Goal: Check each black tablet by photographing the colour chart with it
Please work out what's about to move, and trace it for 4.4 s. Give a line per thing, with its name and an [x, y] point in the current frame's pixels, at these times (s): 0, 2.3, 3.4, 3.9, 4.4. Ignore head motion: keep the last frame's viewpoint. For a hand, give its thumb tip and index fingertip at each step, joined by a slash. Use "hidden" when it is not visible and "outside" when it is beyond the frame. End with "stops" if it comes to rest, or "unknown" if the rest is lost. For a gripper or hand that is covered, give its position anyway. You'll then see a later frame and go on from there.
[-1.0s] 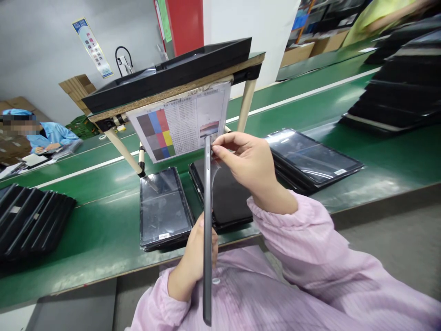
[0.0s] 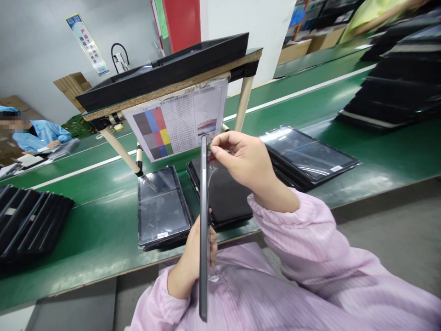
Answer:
black tablet with protective film: [204, 228] [226, 222] [171, 216] [194, 225] [200, 175]
left hand: [204, 219]/[210, 209] [191, 211]/[184, 199] [184, 207]/[199, 214] unknown
right hand: [211, 149]/[212, 152] [230, 140]/[240, 140] [202, 153]/[188, 150] [209, 134]/[211, 137] [235, 131]/[214, 139]

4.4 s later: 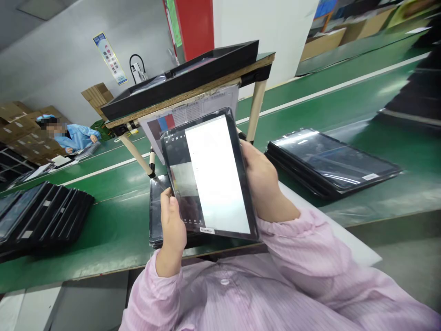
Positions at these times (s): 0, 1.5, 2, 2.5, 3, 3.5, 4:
black tablet with protective film: [208, 179] [204, 165] [190, 170] [189, 165] [188, 163] [192, 165] [197, 180]
left hand: [171, 195]/[174, 188] [192, 198]/[169, 171] [199, 216]/[159, 193] [198, 213]/[160, 192] [203, 215]/[160, 191] [189, 220]/[161, 194] [163, 208]/[165, 189]
right hand: [243, 137]/[222, 144] [248, 144]/[232, 159] [225, 159]/[217, 170] [229, 158]/[207, 162] [228, 158]/[207, 159] [234, 154]/[218, 166] [246, 151]/[224, 162]

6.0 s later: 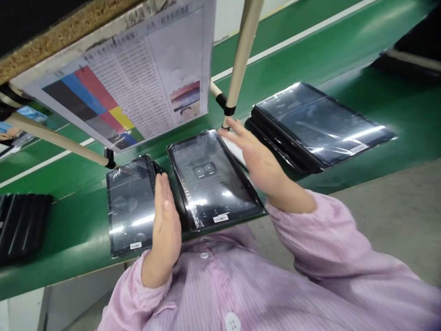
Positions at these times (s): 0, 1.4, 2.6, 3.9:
left hand: [164, 198]/[157, 175] [151, 161]/[150, 155] [143, 162]/[153, 163] [145, 161]/[152, 161]
right hand: [237, 147]/[212, 135] [250, 177]/[229, 159] [233, 182]/[220, 166] [238, 171]/[221, 167]

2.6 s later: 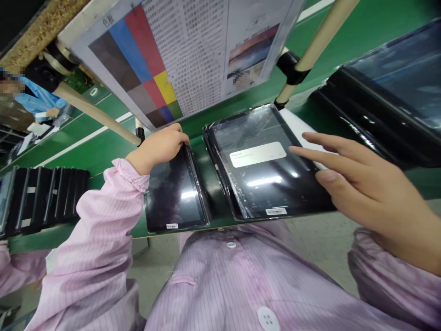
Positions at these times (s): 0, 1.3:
right hand: [314, 171]/[289, 149] [326, 157]/[289, 152]

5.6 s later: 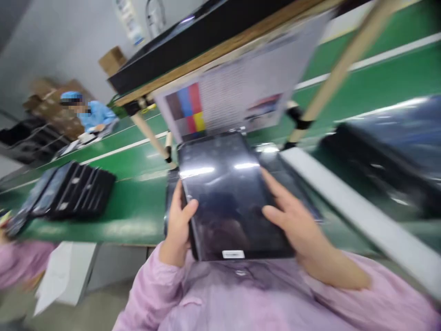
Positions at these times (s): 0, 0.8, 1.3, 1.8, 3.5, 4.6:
black tablet with protective film: [231, 196] outside outside outside hidden outside
black tablet with protective film: [231, 200] outside outside outside hidden hidden
left hand: [200, 199]/[187, 179] outside outside/[403, 130] [437, 66]/[421, 82] [190, 246]/[170, 212] [171, 213]/[169, 194]

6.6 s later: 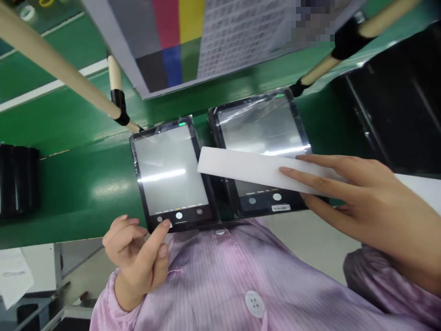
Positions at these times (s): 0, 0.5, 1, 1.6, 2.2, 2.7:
black tablet with protective film: [171, 175] [171, 175] [171, 175] [171, 175] [159, 181] [174, 196]
white foam strip: [317, 177] [398, 205] [346, 172] [332, 159] [331, 170] [331, 170]
left hand: [158, 239]/[170, 218] [280, 220]/[288, 202] [214, 234]/[241, 217] [181, 227]/[171, 202] [120, 207]/[127, 192] [137, 259]/[126, 216]
right hand: [308, 188]/[293, 166] [415, 201]/[395, 174] [372, 175]/[370, 150] [317, 184]/[319, 149] [346, 176]/[352, 143] [258, 238]/[236, 177]

